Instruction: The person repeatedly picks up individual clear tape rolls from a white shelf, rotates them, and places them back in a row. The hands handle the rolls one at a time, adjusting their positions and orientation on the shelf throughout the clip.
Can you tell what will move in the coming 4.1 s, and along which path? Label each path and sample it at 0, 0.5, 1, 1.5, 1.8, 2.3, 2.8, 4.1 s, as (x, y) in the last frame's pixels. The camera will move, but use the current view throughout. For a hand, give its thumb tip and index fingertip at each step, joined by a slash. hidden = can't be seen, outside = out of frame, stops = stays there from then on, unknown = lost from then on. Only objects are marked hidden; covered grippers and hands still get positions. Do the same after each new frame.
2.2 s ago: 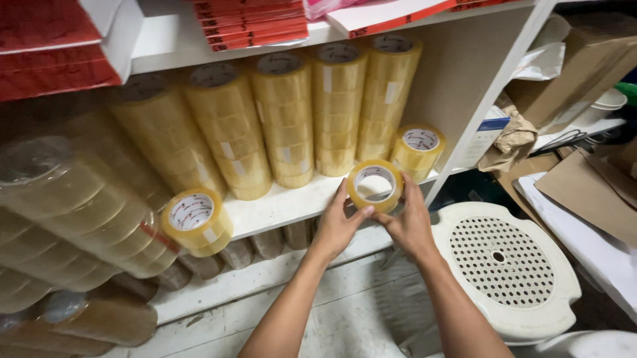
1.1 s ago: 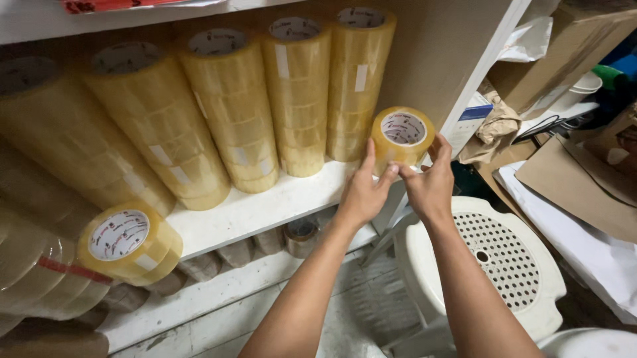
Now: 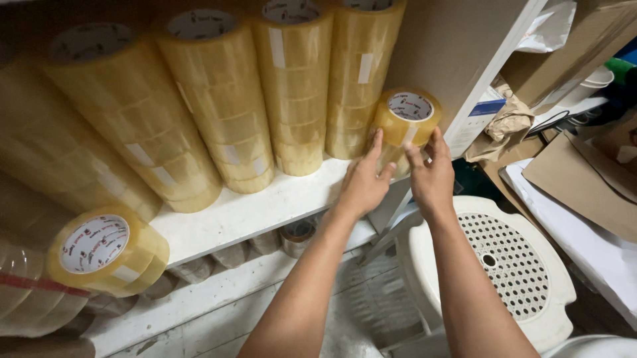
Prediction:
left hand: (393, 165)/(379, 127) (393, 165)/(376, 128) (390, 170)/(377, 133) (392, 170)/(371, 136) (393, 182)/(372, 148) (391, 181)/(364, 145) (396, 179)/(369, 146) (388, 168)/(366, 149)
right hand: (407, 143)/(436, 130) (399, 146)/(430, 133) (392, 146)/(434, 129) (393, 154)/(427, 146) (386, 177)/(419, 155) (380, 170)/(423, 145) (380, 166)/(420, 145) (386, 161)/(418, 154)

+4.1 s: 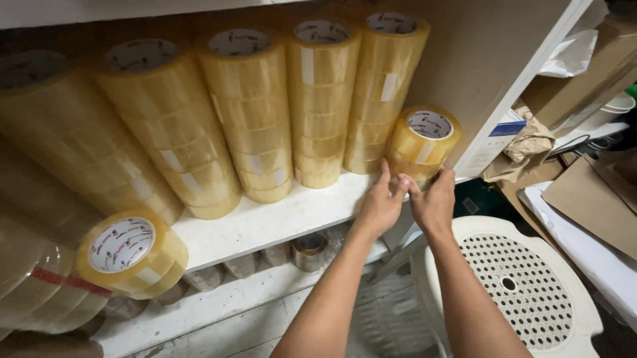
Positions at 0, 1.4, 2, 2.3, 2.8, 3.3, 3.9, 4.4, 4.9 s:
clear packing tape roll: (126, 251) (126, 251) (126, 251) (126, 251) (126, 251) (126, 251) (133, 248) (154, 234) (209, 231)
left hand: (405, 183)/(383, 163) (389, 185)/(373, 156) (371, 201)/(360, 167) (348, 211)/(345, 178) (232, 242)/(227, 204) (102, 287)/(83, 248) (111, 287)/(116, 261) (148, 266)/(112, 234) (213, 260)/(168, 215)
right hand: (403, 176)/(435, 170) (400, 182)/(434, 179) (404, 178)/(448, 166) (402, 194)/(432, 170) (301, 212)/(321, 175) (165, 267)/(188, 209) (130, 286)/(142, 240) (165, 263)/(171, 230) (217, 262)/(227, 209)

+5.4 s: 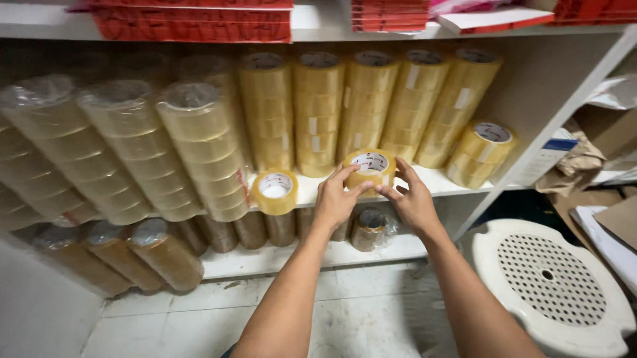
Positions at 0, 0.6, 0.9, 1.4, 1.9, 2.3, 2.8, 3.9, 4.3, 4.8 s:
clear packing tape roll: (369, 169) (427, 182) (443, 196) (464, 192) (461, 191) (451, 185) (446, 180) (458, 166) (478, 153) (490, 142)
left hand: (372, 184)/(359, 166) (418, 176)/(404, 174) (438, 184)/(424, 188) (462, 191)/(435, 180) (471, 209)/(440, 172) (458, 202)/(428, 166) (452, 197)/(423, 164) (459, 184)/(432, 149) (481, 172)/(450, 134) (491, 158)/(460, 128)
right hand: (373, 186)/(398, 159) (426, 192)/(448, 172) (453, 190)/(464, 182) (471, 193)/(488, 180) (449, 209)/(487, 181) (437, 201)/(471, 176) (432, 198)/(468, 171) (450, 186)/(488, 164) (466, 171)/(509, 151) (479, 161)/(522, 144)

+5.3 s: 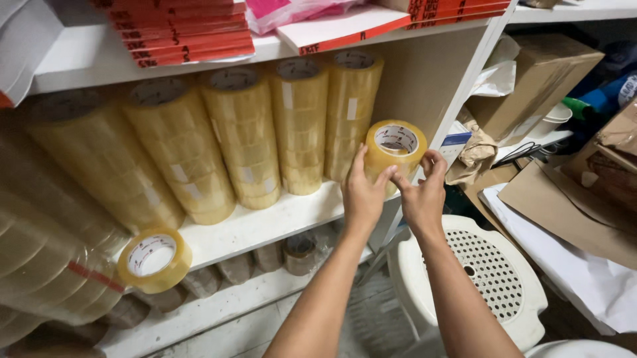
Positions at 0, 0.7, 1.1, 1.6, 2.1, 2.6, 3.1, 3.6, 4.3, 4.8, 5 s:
clear packing tape roll: (396, 146) (397, 137) (398, 135) stops
left hand: (394, 167)/(365, 144) (382, 179)/(376, 146) (380, 177)/(371, 145) (378, 178)/(372, 147) (379, 181)/(375, 149) (382, 188)/(373, 154) (382, 206)/(372, 171) (380, 205)/(371, 170) (381, 210)/(368, 171) (377, 214)/(376, 186) (383, 220)/(378, 189)
right hand: (391, 170)/(430, 149) (394, 156)/(432, 141) (396, 153)/(424, 142) (395, 150)/(426, 139) (389, 152)/(422, 144) (383, 156)/(426, 143) (372, 170)/(418, 152) (381, 160)/(435, 143) (385, 155)/(421, 143) (398, 153)/(424, 142) (394, 158)/(425, 145)

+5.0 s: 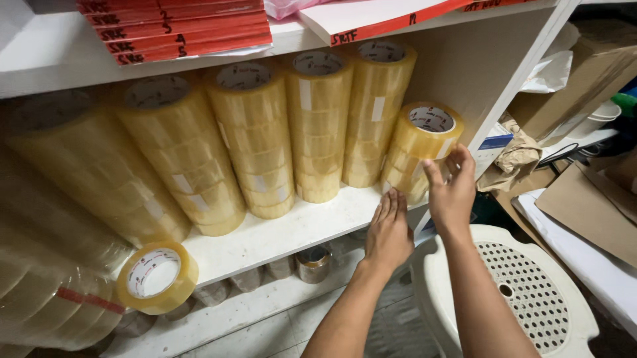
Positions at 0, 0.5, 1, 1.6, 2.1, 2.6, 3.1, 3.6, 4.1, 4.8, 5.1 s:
left hand: (408, 229)/(402, 193) (402, 228)/(401, 191) (399, 221)/(398, 193) (397, 229)/(401, 193) (400, 229)/(401, 193) (398, 233)/(398, 193) (359, 217)/(362, 189) (305, 228)/(310, 210) (233, 262)/(239, 241) (173, 303)/(170, 277) (183, 308)/(167, 283)
right hand: (424, 161)/(459, 146) (417, 182)/(431, 157) (409, 186)/(442, 171) (411, 185)/(445, 169) (407, 185)/(441, 168) (406, 186)/(442, 169) (405, 188)/(446, 161) (367, 201)/(388, 174) (309, 233)/(326, 200) (262, 276)/(275, 236) (260, 305)/(263, 263)

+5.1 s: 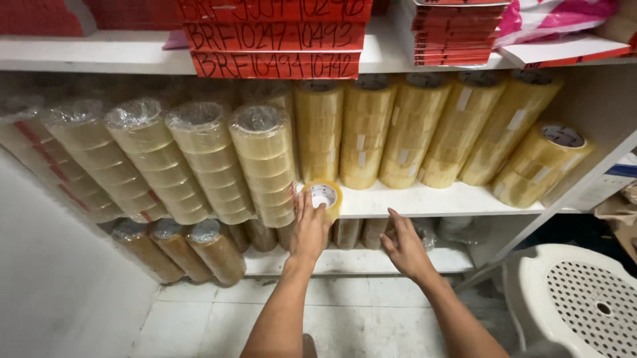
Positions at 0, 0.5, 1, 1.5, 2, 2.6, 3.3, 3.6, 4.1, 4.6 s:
clear packing tape roll: (321, 200) (323, 200) (327, 200) (354, 201) (397, 207) (431, 210) (474, 198) (507, 180) (552, 148) (568, 138)
left hand: (329, 223)/(323, 205) (342, 217)/(323, 207) (345, 216)/(332, 208) (371, 219)/(355, 209) (396, 230)/(392, 211) (436, 232)/(406, 192) (480, 216)/(446, 183) (510, 202)/(475, 164) (552, 171)/(516, 130) (566, 158)/(531, 120)
right hand: (382, 237)/(389, 210) (381, 234)/(390, 208) (374, 234)/(382, 210) (380, 224)/(391, 204) (396, 222)/(419, 197) (431, 222)/(457, 203) (477, 213)/(507, 198) (512, 195)/(542, 178) (560, 168)/(598, 148) (576, 151)/(611, 136)

